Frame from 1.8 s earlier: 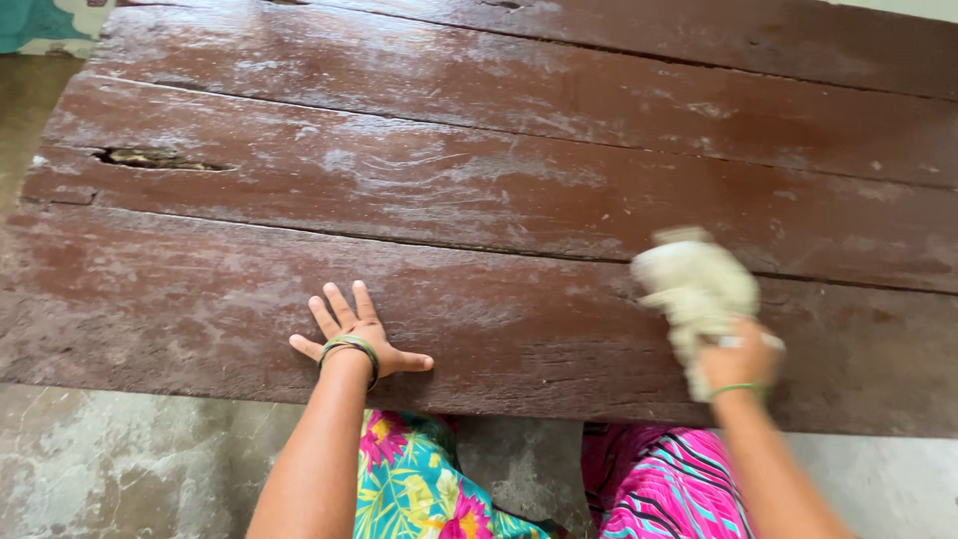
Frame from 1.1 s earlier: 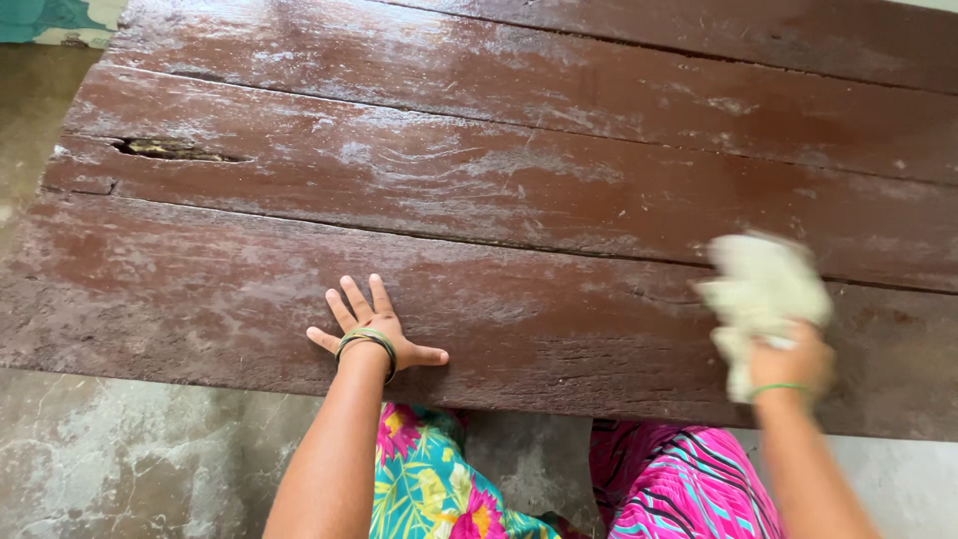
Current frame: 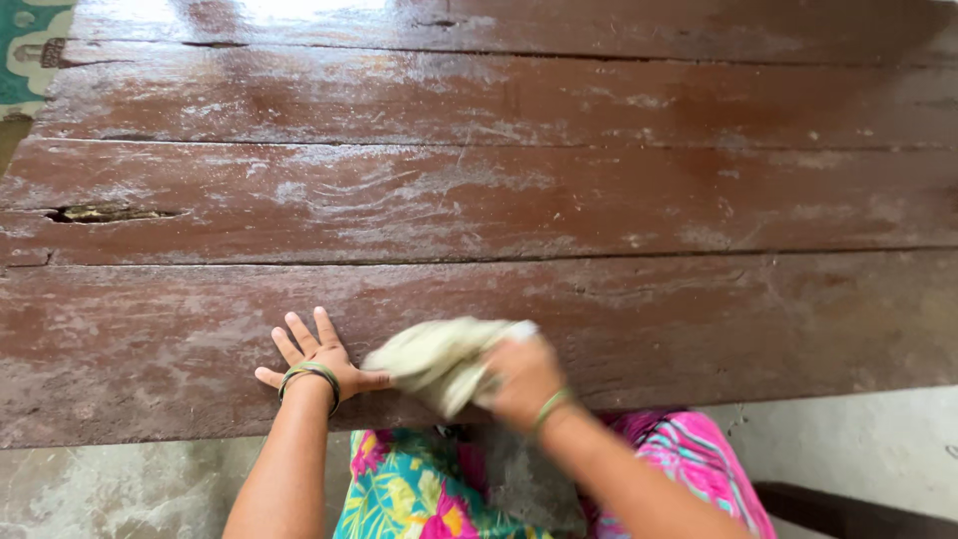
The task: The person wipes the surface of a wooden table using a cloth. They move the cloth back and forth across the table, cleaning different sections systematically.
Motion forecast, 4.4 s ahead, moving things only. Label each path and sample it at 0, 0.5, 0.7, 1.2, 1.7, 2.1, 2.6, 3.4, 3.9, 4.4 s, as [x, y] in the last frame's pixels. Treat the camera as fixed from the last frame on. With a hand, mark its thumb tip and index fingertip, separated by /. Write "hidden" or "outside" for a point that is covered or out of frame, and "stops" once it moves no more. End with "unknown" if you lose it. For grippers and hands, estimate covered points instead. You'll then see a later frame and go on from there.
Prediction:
pale beige cleaning cloth: [446, 361] [615, 211] [485, 241] [721, 179] [891, 134] [771, 66] [619, 112] [685, 99] [727, 210] outside
left hand: [395, 373]/[316, 313] [389, 386]/[314, 312] [380, 390]/[308, 312] [628, 161]/[576, 170] [623, 177]/[573, 175] [617, 188]/[570, 181] [615, 211]/[572, 201] [625, 184]/[575, 179] [627, 168]/[581, 164] [707, 94]/[650, 90]
right hand: [483, 387]/[484, 369] [586, 254]/[586, 243] [520, 241]/[511, 238] [707, 236]/[698, 221] [836, 139]/[849, 136] [755, 104]/[775, 77] [642, 117]/[633, 121] [721, 120]/[717, 110] [777, 236]/[758, 222] [930, 203]/outside

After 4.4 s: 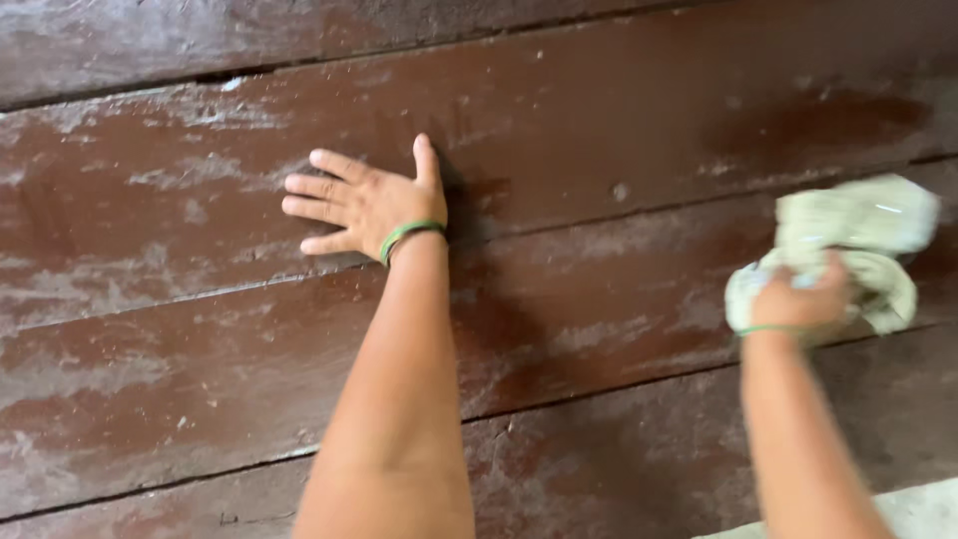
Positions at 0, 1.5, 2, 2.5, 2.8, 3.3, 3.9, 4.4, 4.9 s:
pale beige cleaning cloth: [838, 247] outside [833, 32] [796, 215] [622, 248] [863, 183] [802, 1] outside outside
left hand: [423, 137]/[310, 150] [425, 162]/[312, 164] [422, 149]/[312, 160] [420, 142]/[337, 123] [585, 191]/[591, 141] [626, 185]/[616, 127] [618, 194]/[606, 137] [621, 193]/[600, 134] [619, 190]/[596, 131]
right hand: [786, 267]/[833, 248] [392, 79]/[382, 37] [772, 63]/[805, 45] [765, 245]/[811, 226] [597, 333]/[624, 294] [770, 205]/[815, 194] [780, 32]/[773, 32] outside [606, 4]/[607, 8]

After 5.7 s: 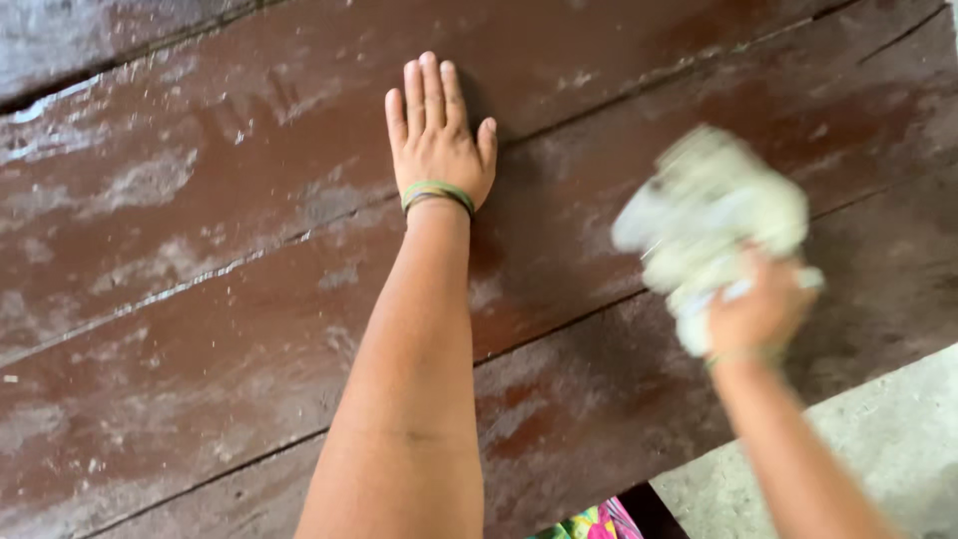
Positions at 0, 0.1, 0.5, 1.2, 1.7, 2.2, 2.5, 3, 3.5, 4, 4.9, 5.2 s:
pale beige cleaning cloth: [711, 225] [817, 224] [664, 261] [660, 42] [592, 378] [632, 299] [692, 377] [386, 517] [406, 449] [575, 348] [359, 450] [505, 333]
left hand: [492, 123]/[444, 63] [504, 159]/[462, 101] [530, 301]/[497, 248] [531, 303]/[495, 251] [531, 301]/[497, 250] [529, 312]/[505, 257] [428, 458]/[379, 406] outside/[310, 498] outside/[302, 502] outside/[294, 509] outside/[317, 491] outside/[290, 507]
right hand: [720, 283]/[740, 241] [756, 266]/[801, 238] [674, 297]/[692, 272] [702, 93]/[725, 43] [601, 446]/[614, 405] [596, 373]/[617, 349] [708, 408]/[756, 373] outside/[442, 528] [411, 513]/[395, 488] [503, 386]/[533, 367] [334, 490]/[325, 459] [479, 373]/[495, 340]

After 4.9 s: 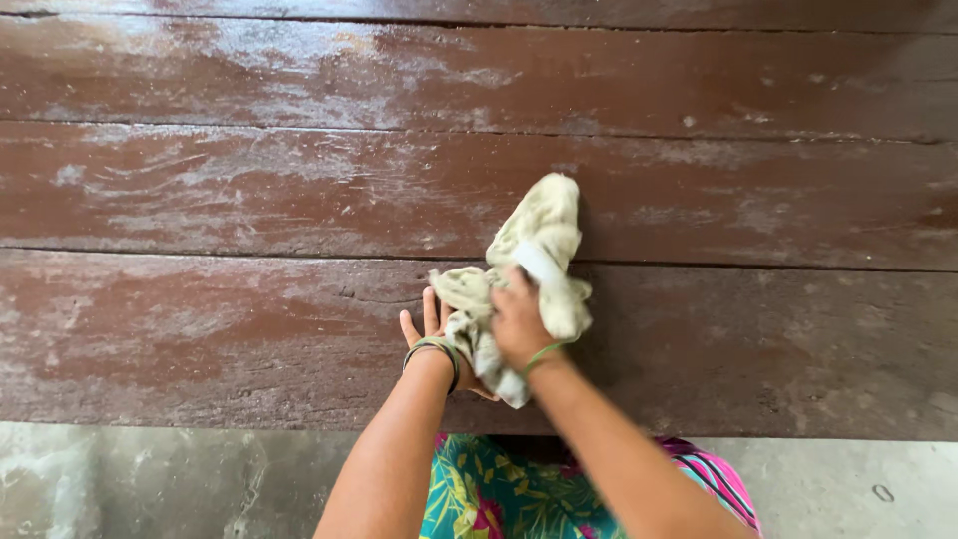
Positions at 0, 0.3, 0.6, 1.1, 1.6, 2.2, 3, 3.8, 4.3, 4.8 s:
pale beige cleaning cloth: [524, 277] [665, 241] [611, 214] [504, 189] [708, 145] [684, 257] [796, 325] [637, 294] [944, 343] [723, 285]
left hand: [501, 398]/[473, 300] [502, 404]/[462, 286] [501, 404]/[461, 287] [501, 404]/[463, 288] [503, 401]/[462, 285] [503, 403]/[463, 286] [505, 405]/[464, 289] [504, 402]/[462, 286] [558, 373]/[479, 283] [695, 442]/[636, 313]
right hand: [490, 299]/[491, 278] [627, 273]/[650, 252] [670, 168]/[679, 155] [449, 254]/[474, 224] [692, 170]/[695, 141] [715, 301]/[710, 269] [747, 341]/[763, 324] [637, 349]/[629, 339] [891, 353]/[925, 350] [714, 363]/[709, 323]

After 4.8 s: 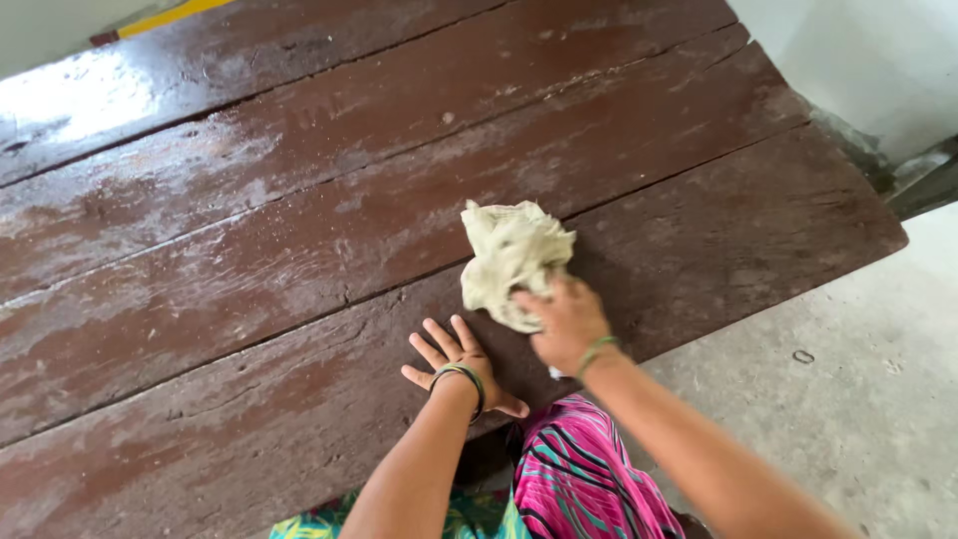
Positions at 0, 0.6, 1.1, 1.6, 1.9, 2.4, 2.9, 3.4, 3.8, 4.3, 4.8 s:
pale beige cleaning cloth: [513, 262] [699, 150] [629, 220] [363, 429] [515, 289] [518, 267] [322, 371] [117, 380] [347, 178] [189, 404] outside
left hand: [531, 420]/[450, 321] [531, 419]/[448, 322] [500, 431]/[429, 340] [315, 491]/[210, 461] [312, 506]/[202, 466] [312, 505]/[202, 466] [308, 505]/[206, 463] [306, 486]/[229, 458] [152, 469]/[110, 436] [114, 526]/[42, 481] outside
right hand: [535, 335]/[516, 301] [654, 167]/[640, 152] [656, 258]/[657, 234] [421, 415]/[413, 414] [490, 309]/[487, 303] [508, 309]/[524, 289] [354, 359]/[363, 351] [171, 418]/[146, 414] [319, 217]/[329, 209] [235, 435]/[220, 406] outside

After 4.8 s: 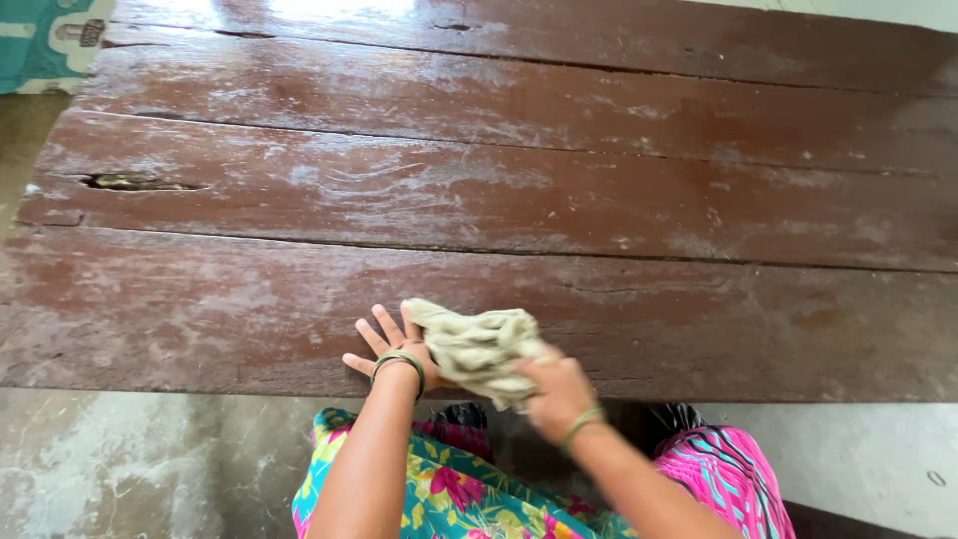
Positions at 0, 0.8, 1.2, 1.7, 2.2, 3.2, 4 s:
pale beige cleaning cloth: [479, 350] [608, 300] [434, 307] [658, 282] [714, 224] [488, 233] [444, 327]
left hand: [462, 372]/[402, 298] [469, 389]/[402, 303] stops
right hand: [543, 390]/[520, 363] [645, 341]/[643, 304] [478, 365]/[467, 335] [621, 305]/[643, 277] [667, 241]/[677, 243] [513, 261]/[509, 259] [490, 384]/[478, 368]

